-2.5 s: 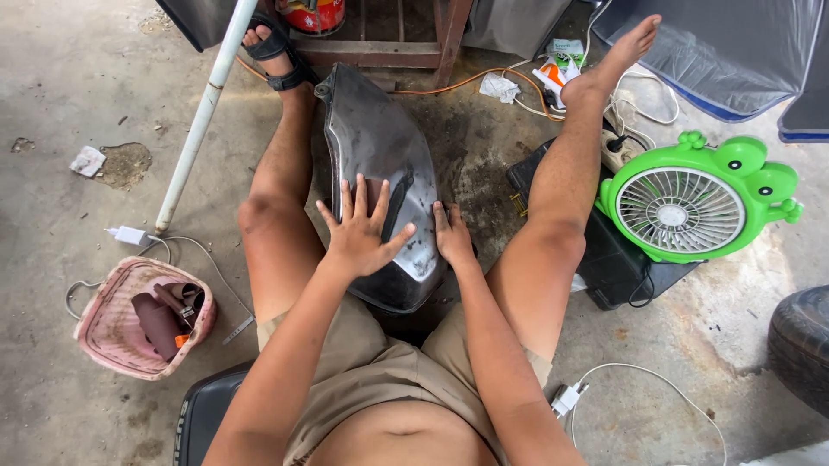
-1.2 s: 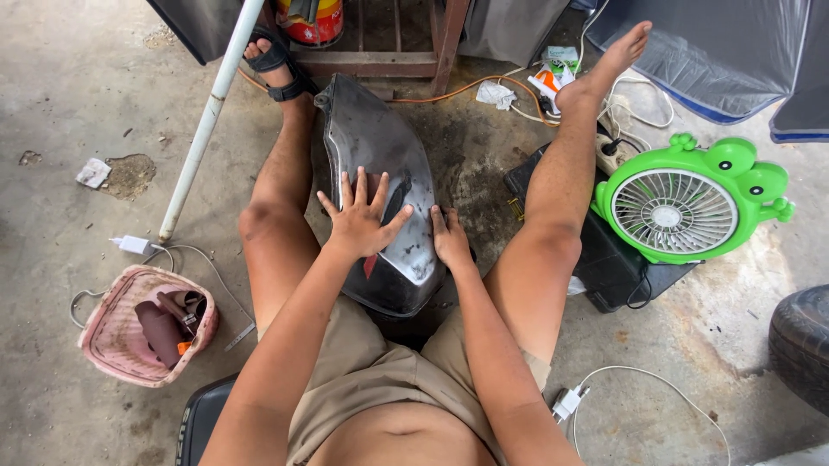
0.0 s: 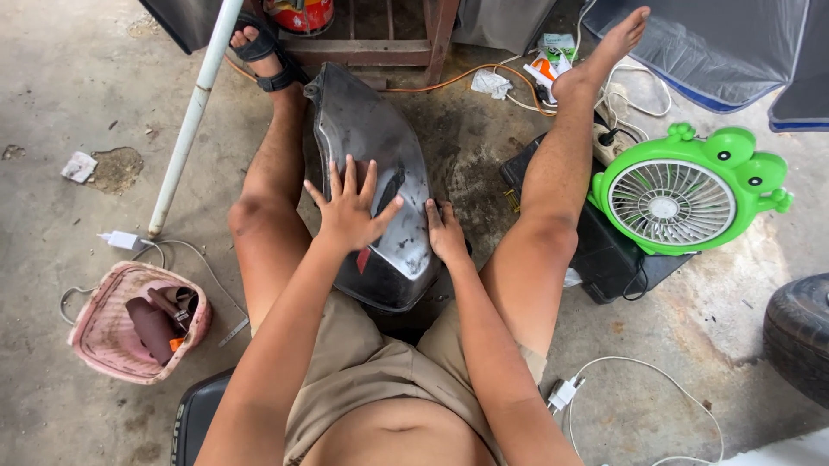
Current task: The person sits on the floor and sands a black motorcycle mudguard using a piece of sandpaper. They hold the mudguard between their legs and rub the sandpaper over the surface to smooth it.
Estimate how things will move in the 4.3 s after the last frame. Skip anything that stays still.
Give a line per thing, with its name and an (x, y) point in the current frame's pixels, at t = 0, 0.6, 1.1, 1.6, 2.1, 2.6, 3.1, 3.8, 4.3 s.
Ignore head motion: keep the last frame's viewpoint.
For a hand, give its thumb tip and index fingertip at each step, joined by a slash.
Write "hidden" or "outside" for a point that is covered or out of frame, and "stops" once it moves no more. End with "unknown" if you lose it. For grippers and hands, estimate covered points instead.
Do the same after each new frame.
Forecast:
reddish-brown sandpaper piece: (356, 181) (359, 185) (355, 177) (356, 174) (361, 176) (362, 184) (344, 212) (344, 200) (349, 196)
left hand: (400, 201)/(371, 166) (401, 213)/(374, 177) (398, 196)/(369, 164) (399, 194)/(367, 159) (405, 197)/(375, 163) (357, 187)/(360, 166) (345, 222)/(343, 192) (355, 204)/(345, 191) (362, 207)/(342, 179)

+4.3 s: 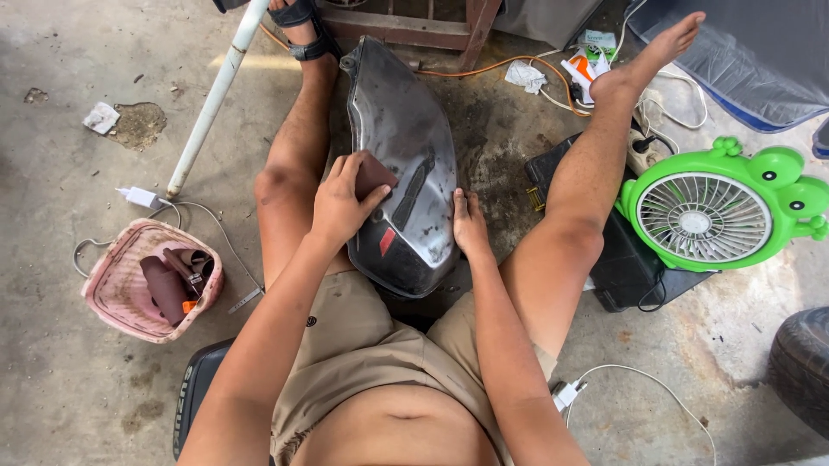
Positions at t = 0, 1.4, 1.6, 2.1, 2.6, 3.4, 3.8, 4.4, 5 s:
reddish-brown sandpaper piece: (373, 176) (382, 171) (381, 184) (375, 184) (376, 182) (378, 184) (377, 186) (360, 170) (363, 191)
left hand: (386, 189)/(367, 158) (392, 186)/(376, 163) (391, 200)/(375, 176) (387, 198)/(362, 178) (387, 192)/(361, 179) (390, 193)/(364, 183) (389, 196)/(365, 186) (372, 175)/(348, 162) (373, 192)/(351, 179)

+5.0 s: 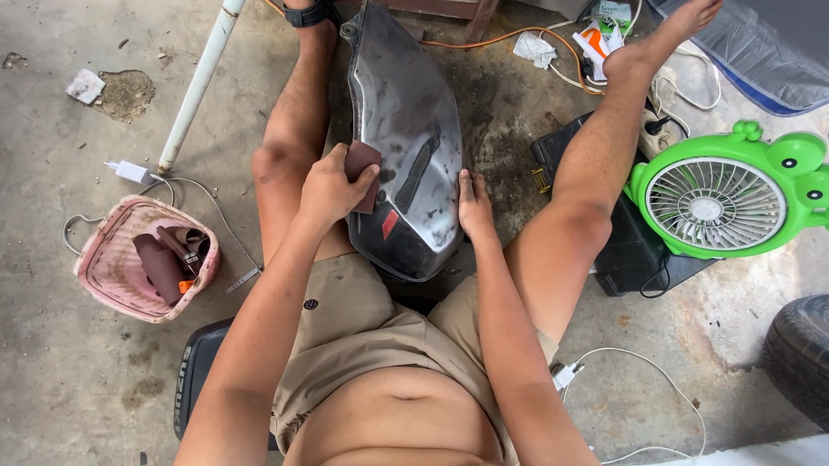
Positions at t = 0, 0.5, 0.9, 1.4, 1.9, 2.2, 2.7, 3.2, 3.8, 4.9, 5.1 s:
reddish-brown sandpaper piece: (364, 170) (375, 167) (374, 162) (374, 170) (373, 163) (374, 167) (372, 168) (381, 163) (373, 166) stops
left hand: (375, 171)/(352, 156) (384, 175)/(361, 161) (382, 171)/(359, 158) (384, 178)/(360, 167) (381, 173)/(354, 154) (383, 176)/(359, 163) (381, 174)/(357, 171) (394, 168)/(368, 146) (387, 173)/(358, 134) (382, 183)/(360, 150) (380, 184)/(361, 148)

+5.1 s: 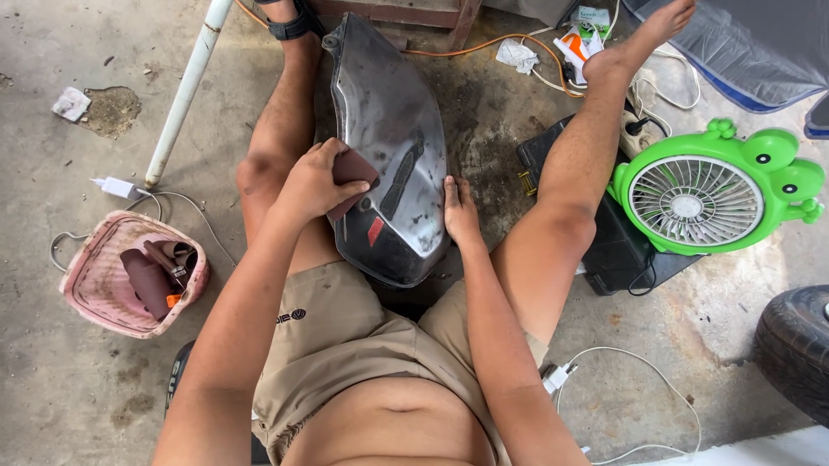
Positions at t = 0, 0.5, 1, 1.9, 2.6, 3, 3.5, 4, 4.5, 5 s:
reddish-brown sandpaper piece: (355, 175) (359, 169) (364, 166) (371, 175) (357, 154) (319, 176) (364, 220) (404, 220) (409, 232) (398, 217)
left hand: (366, 189)/(347, 153) (373, 184)/(354, 149) (377, 179)/(359, 152) (382, 188)/(370, 160) (372, 164)/(355, 136) (328, 169)/(314, 148) (375, 212)/(369, 205) (407, 221)/(414, 214) (419, 230)/(419, 230) (395, 203)/(403, 195)
right hand: (451, 176)/(452, 179) (453, 176)/(454, 181) (452, 173)/(459, 178) (454, 174)/(456, 178) (455, 171)/(458, 178) (454, 173)/(459, 178) (452, 170)/(457, 174) (450, 191)/(435, 165) (418, 204)/(419, 203) (405, 208)/(410, 188)

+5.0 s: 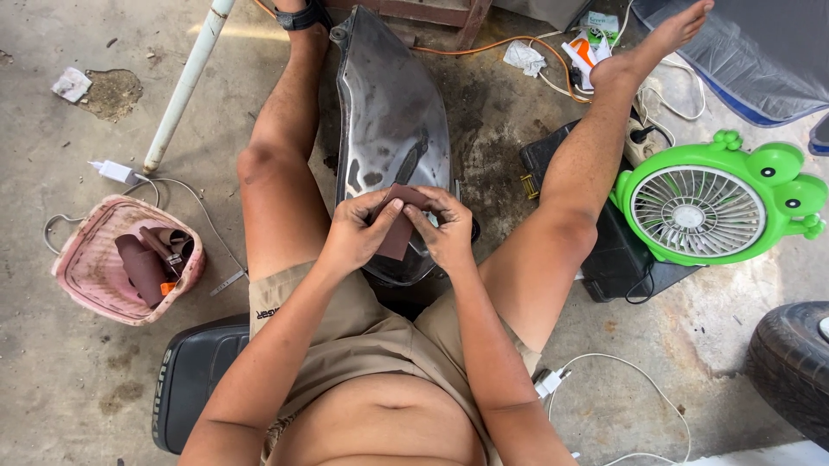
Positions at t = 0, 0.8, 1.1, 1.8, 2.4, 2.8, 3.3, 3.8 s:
reddish-brown sandpaper piece: (400, 217) (418, 201) (401, 204) (410, 208) (410, 214) (410, 201) (416, 170) (426, 158)
left hand: (397, 203)/(406, 195) (373, 187)/(367, 165) (370, 180)/(371, 166) (367, 177)/(374, 179) stops
right hand: (407, 208)/(413, 189) (428, 211)/(409, 193) (407, 223)/(393, 207) (410, 217)/(394, 203) (411, 226)/(397, 211) (410, 209)/(396, 192) (413, 181)/(403, 164) (425, 163)/(413, 149)

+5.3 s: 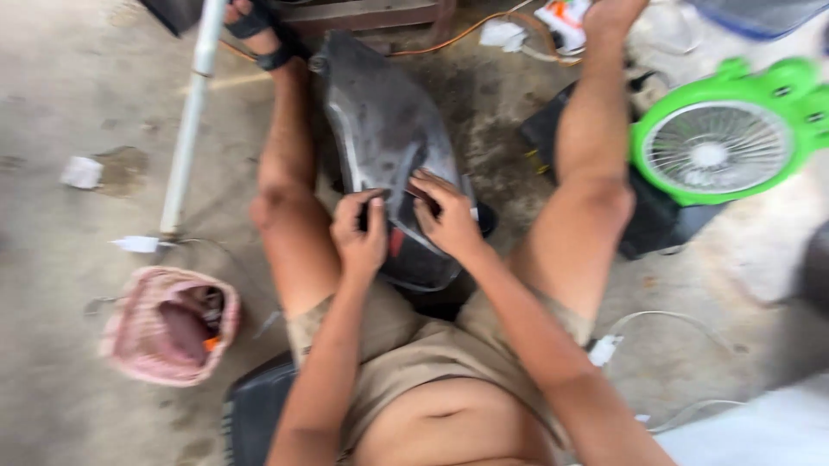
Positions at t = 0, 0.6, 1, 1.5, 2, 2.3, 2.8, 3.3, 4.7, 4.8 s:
reddish-brown sandpaper piece: (420, 189) (401, 183) (377, 197) (387, 186) (389, 182) (384, 224) (379, 224) (377, 220) (391, 194) (382, 221)
black motorcycle mudguard: (394, 159) (371, 169) (353, 171) (365, 169) stops
left hand: (377, 200)/(382, 194) (350, 209)/(355, 207) (333, 208)/(337, 205) (346, 208)/(350, 204) stops
right hand: (421, 200)/(411, 181) (399, 186)/(392, 173) (373, 203)/(367, 190) (384, 194)/(376, 179) (386, 187)/(379, 175) (381, 239)/(371, 222) (375, 239)/(365, 221) (373, 234)/(365, 217) (386, 202)/(378, 189) (380, 234)/(371, 218)

